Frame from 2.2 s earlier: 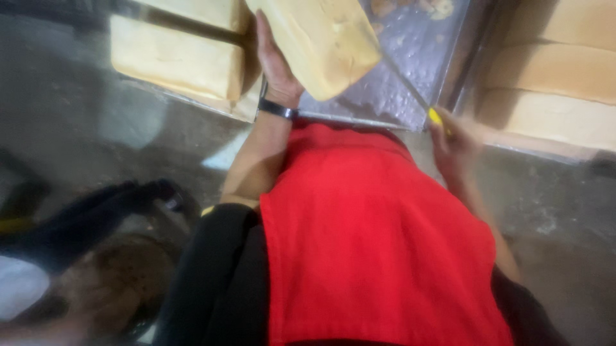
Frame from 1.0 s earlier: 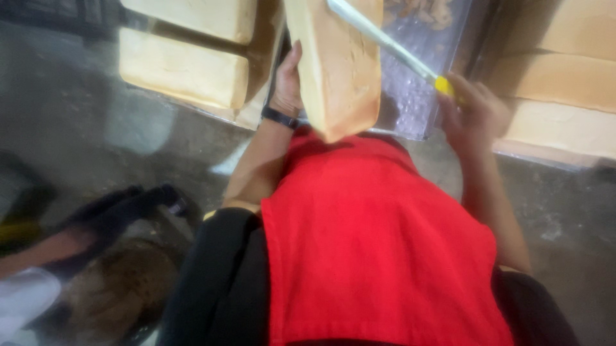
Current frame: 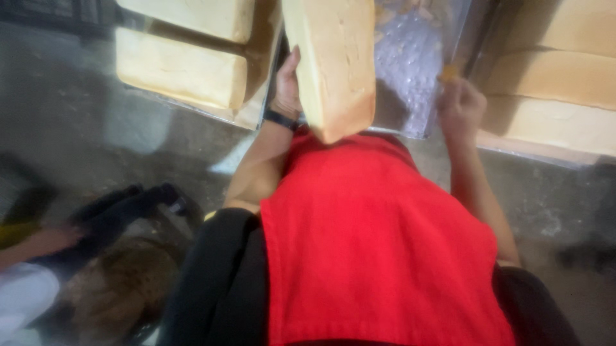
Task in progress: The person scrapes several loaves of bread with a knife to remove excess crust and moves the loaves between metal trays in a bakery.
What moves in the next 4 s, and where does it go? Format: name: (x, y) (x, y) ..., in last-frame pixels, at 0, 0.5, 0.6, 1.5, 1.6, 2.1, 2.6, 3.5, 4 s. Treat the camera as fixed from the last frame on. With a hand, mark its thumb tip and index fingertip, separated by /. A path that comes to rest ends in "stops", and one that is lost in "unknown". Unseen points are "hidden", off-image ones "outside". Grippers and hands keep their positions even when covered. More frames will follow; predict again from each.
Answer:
golden-brown rectangular bread loaf: (331, 60) (329, 54) (334, 55) (387, 44) (385, 45) (411, 30) outside outside outside
long knife with yellow and green handle: (438, 60) (390, 82) (383, 46) stops
left hand: (294, 50)/(324, 41) (288, 35)/(327, 25) (301, 33)/(336, 25) (367, 115)/(351, 33) (370, 120)/(347, 33) (385, 111)/(362, 48) outside outside outside
right hand: (450, 78)/(437, 84) (407, 93)/(415, 79) (394, 81)/(401, 60) (447, 19)/(411, 0) (446, 18)/(408, 1) (487, 29)/(461, 5) outside outside outside

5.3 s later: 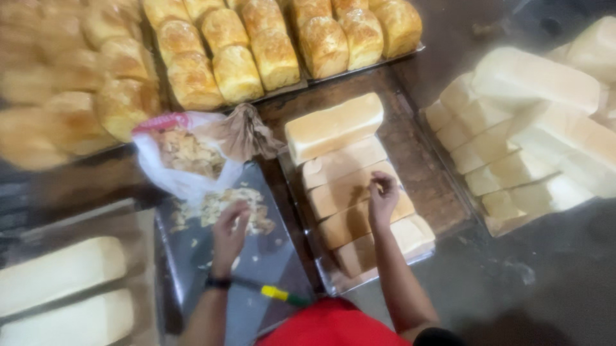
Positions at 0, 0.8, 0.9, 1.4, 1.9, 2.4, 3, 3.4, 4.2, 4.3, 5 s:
pale rectangular bread loaf: (58, 275) (58, 275) (58, 275) (58, 275) (46, 276) (169, 344) (178, 333) (175, 334) (188, 331) (190, 331) (187, 336)
long knife with yellow and green handle: (258, 287) hidden hidden hidden hidden hidden (244, 301) (248, 278) (200, 336) (204, 335) (233, 276)
left hand: (246, 211)/(247, 205) outside outside outside outside outside/(122, 344) outside/(155, 332) outside/(159, 319) (208, 344)/(172, 314) (207, 345)/(173, 314) outside/(174, 315)
right hand: (372, 182)/(375, 176) (203, 278)/(189, 275) (192, 293)/(174, 285) (138, 290)/(122, 262) (94, 253)/(99, 231) (226, 284)/(211, 287) (256, 306)/(254, 292) (269, 292)/(273, 287) (235, 328)/(225, 325) (236, 326)/(228, 324) (268, 289)/(260, 285)

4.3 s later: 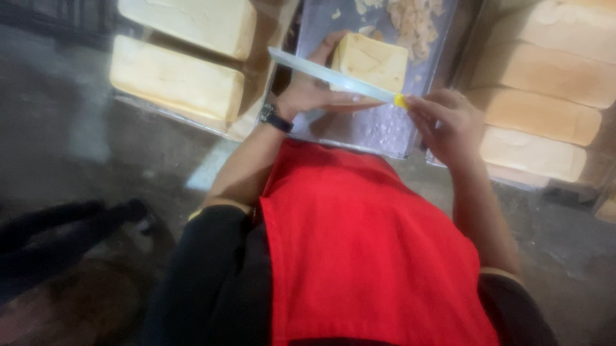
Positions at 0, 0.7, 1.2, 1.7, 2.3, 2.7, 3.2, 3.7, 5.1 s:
pale rectangular bread loaf: (371, 69) (369, 72) (378, 73) (375, 68) (370, 67) (366, 71) (381, 79) (377, 120) (393, 68)
long knife with yellow and green handle: (360, 87) (420, 55) (395, 72) (397, 85) (398, 84) (420, 69) (421, 62) (421, 55) (392, 70)
left hand: (356, 100)/(350, 34) (355, 101)/(349, 36) (365, 101)/(353, 44) (357, 96)/(349, 35) (350, 93)/(343, 35) (339, 96)/(332, 42) (314, 82)/(321, 41) (334, 122)/(340, 84) (377, 103)/(372, 33)
right hand: (412, 109)/(412, 99) (455, 103)/(455, 91) (439, 104)/(439, 98) (442, 122)/(443, 110) (447, 114)/(448, 103) (465, 116)/(457, 108) (403, 98)/(381, 96) (396, 108)/(394, 104) (440, 112)/(445, 95)

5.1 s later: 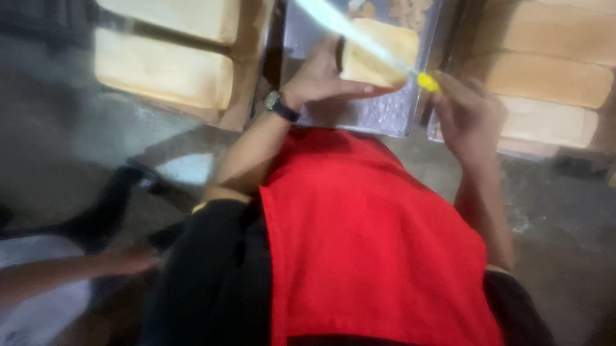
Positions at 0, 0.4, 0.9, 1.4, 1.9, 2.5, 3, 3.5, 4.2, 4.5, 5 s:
pale rectangular bread loaf: (379, 54) (376, 55) (376, 54) (378, 54) (376, 55) (360, 60) (347, 56) (348, 60) (340, 54) stops
long knife with yellow and green handle: (383, 54) (371, 65) (369, 74) (383, 75) (406, 74) (448, 49) (367, 74) (366, 81) (432, 60) (403, 52) (410, 58)
left hand: (370, 90)/(360, 14) (366, 92)/(359, 18) (363, 89)/(356, 18) (366, 87)/(352, 12) (364, 83)/(354, 15) (352, 91)/(344, 25) (339, 87)/(324, 20) (338, 90)/(333, 29) (332, 83)/(323, 23) stops
right hand: (436, 97)/(440, 78) (430, 88)/(432, 75) (420, 99)/(425, 85) (426, 97)/(435, 78) (449, 98)/(457, 84) (475, 83)/(480, 64) (420, 102)/(425, 87) (419, 98)/(423, 86) (459, 90)/(471, 75) (441, 88)/(447, 75) (458, 89)/(462, 74)

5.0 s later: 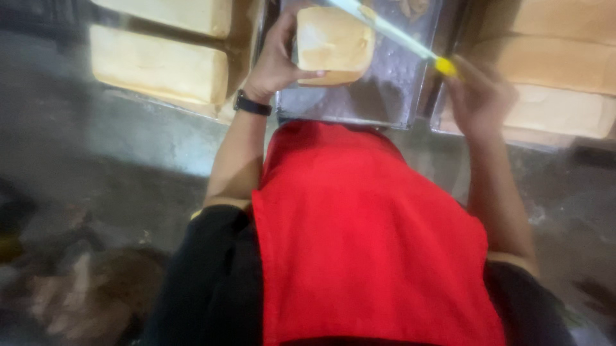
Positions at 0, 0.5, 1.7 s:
long knife with yellow and green handle: (406, 41) (436, 64) (456, 4)
left hand: (326, 75)/(313, 8) (326, 72)/(312, 3) (307, 11)/outside
right hand: (458, 72)/(463, 56) (464, 84)/(455, 92) (419, 11)/(422, 2)

